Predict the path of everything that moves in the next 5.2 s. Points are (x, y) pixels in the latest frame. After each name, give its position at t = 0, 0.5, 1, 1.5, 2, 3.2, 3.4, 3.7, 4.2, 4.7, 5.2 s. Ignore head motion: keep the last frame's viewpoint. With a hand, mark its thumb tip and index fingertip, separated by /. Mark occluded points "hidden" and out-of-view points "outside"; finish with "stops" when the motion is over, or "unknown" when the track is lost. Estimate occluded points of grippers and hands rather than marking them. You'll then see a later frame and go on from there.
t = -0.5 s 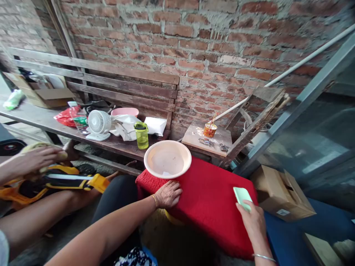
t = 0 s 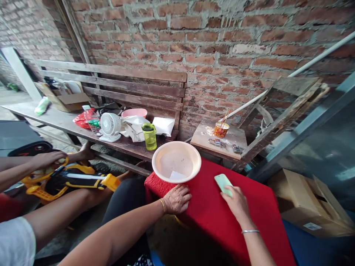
light green scrub brush: (224, 184) (277, 203) (305, 227) (220, 193) hidden (230, 210) (251, 220) (317, 255) (206, 187) (222, 183) (285, 212)
right hand: (223, 193)/(223, 188) (273, 205)/(275, 207) (295, 225)/(301, 230) (221, 200)/(222, 197) unknown

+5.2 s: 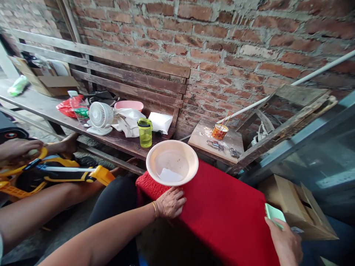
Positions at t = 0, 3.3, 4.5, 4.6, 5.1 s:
light green scrub brush: (275, 216) (288, 254) (221, 252) (238, 259) (252, 265)
right hand: (264, 210)/(268, 215) (288, 258)/(293, 265) (221, 265)/(223, 256) outside/(240, 265) outside

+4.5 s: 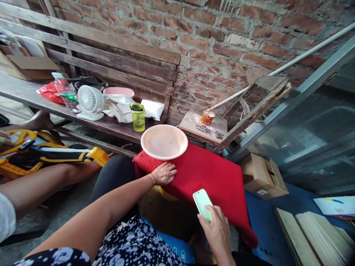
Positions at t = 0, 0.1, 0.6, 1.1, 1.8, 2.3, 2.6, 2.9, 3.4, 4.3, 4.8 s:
light green scrub brush: (204, 205) (216, 208) (226, 211) (252, 222) (196, 194) (260, 224) (256, 226) (241, 206) (245, 213) (259, 218) (237, 193)
right hand: (203, 211)/(205, 208) (215, 216)/(217, 213) (225, 220)/(228, 220) (248, 223)/(251, 228) (197, 203)/(197, 198) (259, 222)/(259, 227) (255, 223)/(255, 227) (236, 207)/(239, 208) (240, 216)/(243, 216) (253, 218)/(253, 220) (234, 197)/(236, 196)

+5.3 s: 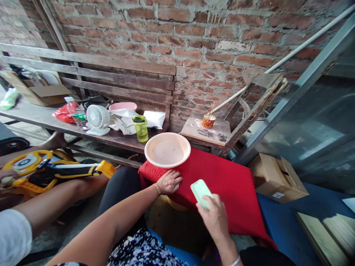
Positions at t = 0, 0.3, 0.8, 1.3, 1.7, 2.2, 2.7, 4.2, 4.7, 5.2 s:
light green scrub brush: (202, 194) (215, 195) (195, 190) (264, 213) (200, 186) (244, 192) (230, 182) (260, 199) (260, 190) (259, 183)
right hand: (200, 201)/(202, 198) (214, 204)/(215, 199) (196, 199)/(195, 192) (258, 213)/(262, 216) (201, 194)/(201, 188) (239, 195)/(243, 195) (230, 190)/(231, 186) (265, 199)/(260, 199) (263, 190)/(258, 190) (254, 182)/(256, 185)

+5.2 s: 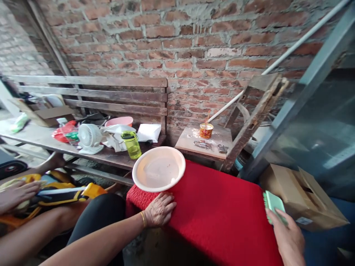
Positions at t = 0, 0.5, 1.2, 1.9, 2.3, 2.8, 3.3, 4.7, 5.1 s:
light green scrub brush: (274, 207) (190, 166) (281, 214) (303, 251) (307, 259) outside hidden hidden (198, 227)
right hand: (267, 205)/(270, 208) (188, 174)/(190, 169) (274, 214)/(279, 218) (296, 252)/(300, 256) (299, 263)/(301, 262) outside unknown

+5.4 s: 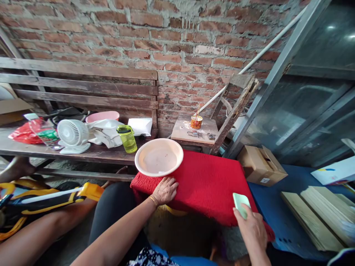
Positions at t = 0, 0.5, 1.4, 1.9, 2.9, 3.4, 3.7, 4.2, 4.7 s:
light green scrub brush: (242, 205) (217, 198) (257, 207) (204, 186) (232, 185) (207, 178) (203, 175) (198, 171) (223, 170)
left hand: (174, 189)/(178, 185) (173, 189)/(178, 185) (173, 189)/(178, 185) (173, 189)/(178, 185) (175, 189)/(178, 188) (181, 190)/(182, 181) (182, 190)/(182, 180) (179, 188)/(181, 182) (176, 187)/(179, 182)
right hand: (235, 206)/(239, 203) (216, 206)/(216, 199) (249, 210)/(252, 208) (204, 195)/(204, 189) (225, 184)/(231, 186) (205, 183)/(207, 179) unknown

